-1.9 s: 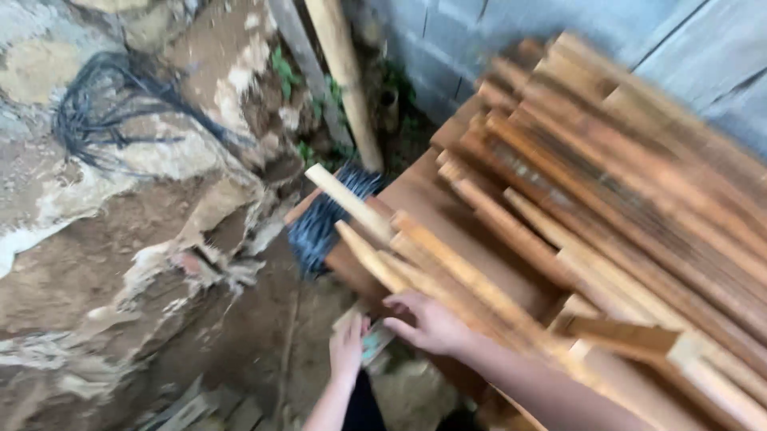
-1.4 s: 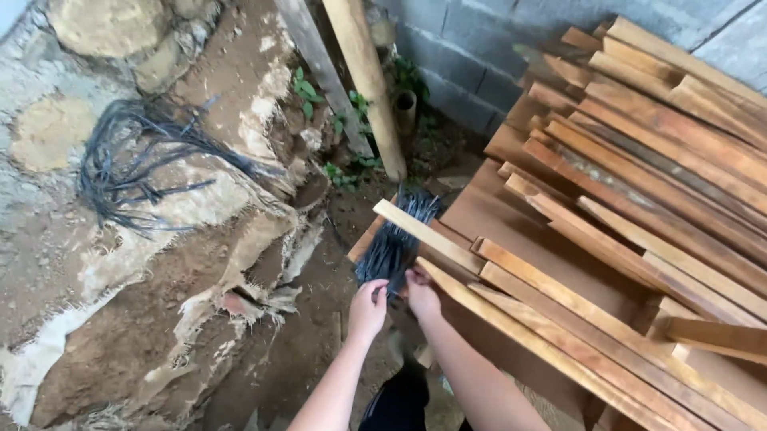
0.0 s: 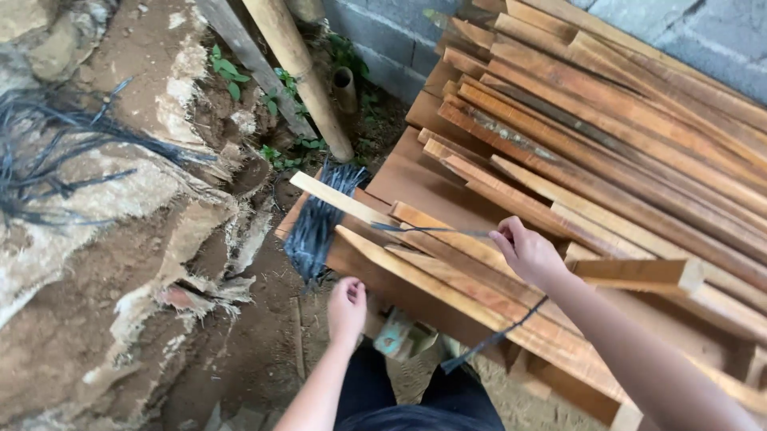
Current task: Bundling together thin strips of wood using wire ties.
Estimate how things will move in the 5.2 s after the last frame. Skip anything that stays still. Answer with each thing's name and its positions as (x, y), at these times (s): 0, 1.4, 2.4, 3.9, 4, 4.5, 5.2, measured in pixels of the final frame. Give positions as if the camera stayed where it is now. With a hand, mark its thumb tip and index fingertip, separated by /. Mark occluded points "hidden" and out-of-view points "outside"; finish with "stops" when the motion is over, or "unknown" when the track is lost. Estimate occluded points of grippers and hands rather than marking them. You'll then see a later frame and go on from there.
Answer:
small bundle of thin wooden strips: (617, 353) (617, 353) (617, 353) (592, 376) (597, 375) (593, 366) (597, 376)
black tie strip: (509, 245) (527, 287) (540, 286) (534, 293) stops
left hand: (363, 287)/(360, 284) (453, 339)/(450, 332) (488, 366)/(488, 356) (518, 336)/(518, 333) (517, 336)/(518, 334) (519, 337)/(517, 334) (523, 345)/(514, 341)
right hand: (495, 238)/(505, 234) (497, 255)/(494, 257) (529, 280)/(525, 284) (515, 287)/(524, 295) (516, 287)/(521, 292) (514, 287)/(518, 292) (523, 292)/(520, 292)

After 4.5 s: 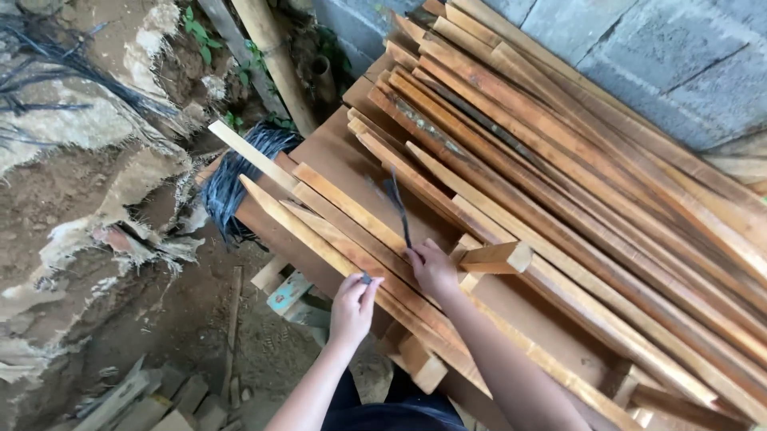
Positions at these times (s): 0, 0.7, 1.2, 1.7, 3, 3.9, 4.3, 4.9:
black tie strip: (411, 251) (410, 252) (421, 243) (418, 241) (397, 265) (396, 264) (396, 263) (405, 258)
left hand: (381, 284)/(384, 283) (383, 291)/(379, 289) (388, 307)/(393, 300) (436, 274)/(437, 270) (408, 253)/(406, 258) (408, 249)/(404, 250) (409, 246)/(401, 250) (400, 264)/(391, 279)
right hand: (405, 252)/(410, 258) (409, 255)/(410, 257) (419, 240)/(420, 240) (411, 243)/(408, 245) (413, 253)/(411, 243) (412, 255)/(409, 253) (411, 244)/(407, 245) (419, 234)/(410, 244)

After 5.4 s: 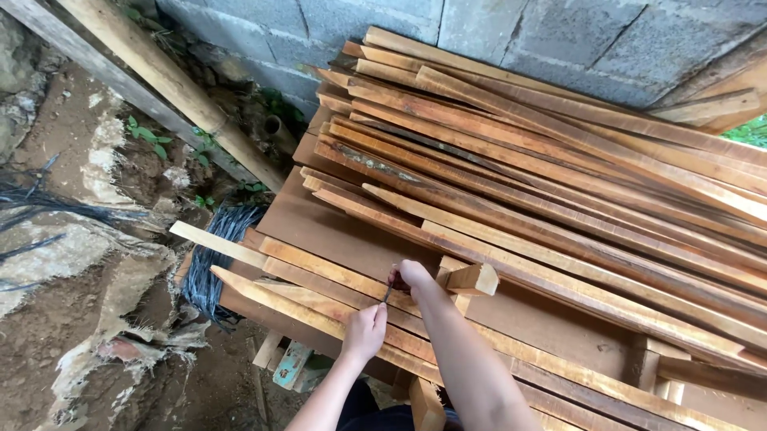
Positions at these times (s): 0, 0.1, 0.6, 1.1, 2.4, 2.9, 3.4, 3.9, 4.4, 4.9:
left hand: (383, 307)/(379, 326) (386, 301)/(383, 323) (375, 285)/(378, 303) (389, 274)/(382, 296) (388, 285)/(384, 300) (381, 296)/(385, 314) (383, 294)/(387, 313) (384, 295)/(388, 310) (382, 298)/(383, 311) (365, 263)/(366, 266)
right hand: (398, 265)/(392, 271) (398, 265)/(394, 270) (395, 262)/(390, 270) (396, 261)/(392, 267) (395, 266)/(392, 270) (397, 265)/(392, 266) (400, 260)/(395, 269) (398, 264)/(389, 272) (391, 262)/(386, 270) (382, 265)/(387, 272)

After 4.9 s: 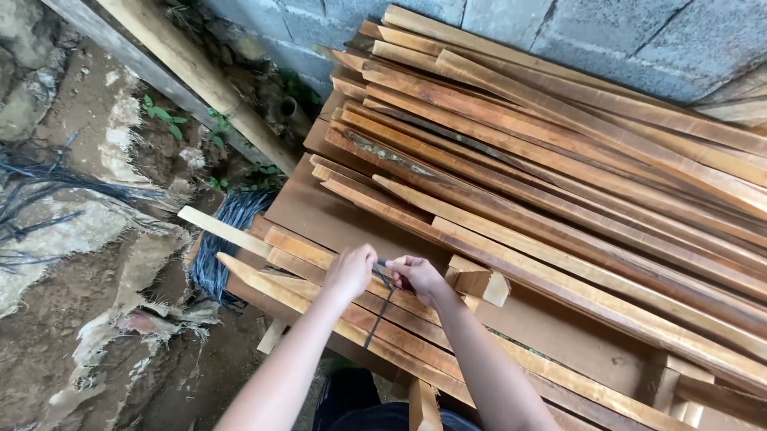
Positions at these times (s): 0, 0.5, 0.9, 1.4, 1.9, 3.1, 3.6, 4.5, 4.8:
left hand: (370, 261)/(371, 263) (389, 262)/(385, 252) (376, 278)/(379, 277) (383, 272)/(383, 273) (385, 274)/(383, 273) (373, 266)/(373, 266) (390, 276)/(384, 269) (398, 280)/(393, 281) (376, 277)/(358, 261)
right hand: (388, 264)/(392, 271) (390, 263)/(389, 275) (390, 265)/(392, 272) (389, 274)/(397, 268) (397, 279)/(396, 287) (390, 305)/(405, 311) (393, 262)/(391, 275) (405, 247)/(397, 254) (401, 256)/(400, 248)

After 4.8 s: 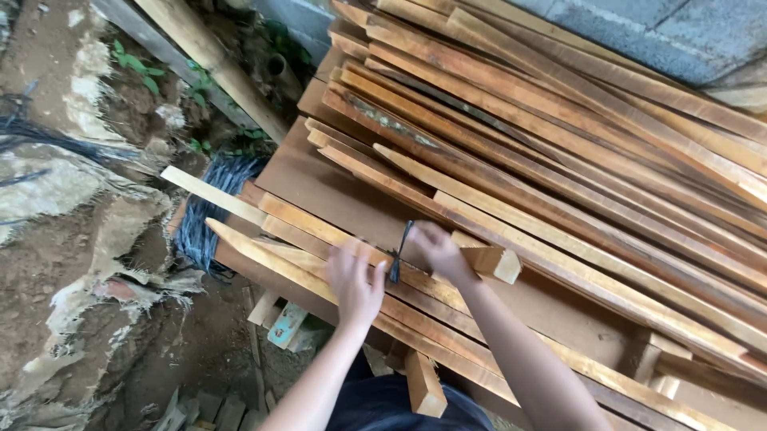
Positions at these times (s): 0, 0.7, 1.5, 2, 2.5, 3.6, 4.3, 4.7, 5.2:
small bundle of thin wooden strips: (465, 332) (467, 334) (450, 336) (466, 339) (466, 339) (466, 339) (496, 348) (499, 340) (488, 336)
black tie strip: hidden hidden hidden hidden (245, 244) (321, 263) (480, 331) (478, 325) (530, 391)
left hand: (387, 256)/(370, 239) (357, 286)/(352, 290) (362, 286)/(324, 289) (250, 281)/(250, 279) (222, 254)/(222, 237) (246, 270)/(254, 274) (405, 318)/(391, 274) (407, 309)/(391, 266) (405, 292)/(384, 263)
right hand: (414, 236)/(412, 228) (381, 278)/(392, 277) (371, 277)/(390, 220) (250, 303)/(250, 282) (269, 240)/(267, 256) (307, 277)/(316, 274) (479, 337)/(482, 330) (472, 327)/(476, 322) (537, 379)/(529, 375)

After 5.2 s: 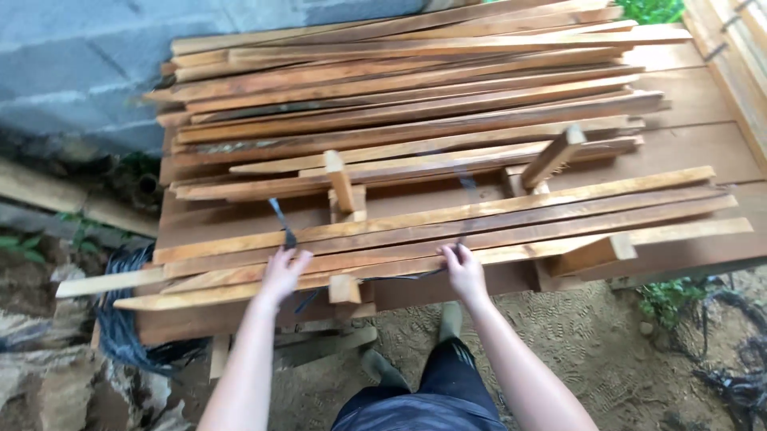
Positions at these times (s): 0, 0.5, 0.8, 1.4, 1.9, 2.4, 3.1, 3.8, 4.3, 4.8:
small bundle of thin wooden strips: (401, 249) (401, 249) (389, 261) (392, 264) (394, 269) (401, 272) (401, 265) (398, 265) (394, 267) (384, 270)
black tie strip: (448, 263) (522, 284) (518, 263) (532, 269) (532, 270) (559, 282) (556, 283) (560, 270) (564, 266) (550, 283)
left hand: (314, 253)/(294, 249) (482, 230)/(469, 213) (498, 224)/(478, 214) (517, 235)/(492, 231) (523, 232)/(491, 231) (517, 212)/(494, 227) (518, 217)/(500, 232) (482, 289)/(495, 222) stops
right hand: (446, 251)/(441, 253) (513, 263)/(507, 288) (513, 252)/(500, 277) (523, 253)/(503, 258) (529, 250)/(505, 260) (556, 271)/(516, 271) (553, 268)/(518, 270) (561, 257)/(528, 257) (563, 250)/(524, 247) (534, 280)/(519, 288)

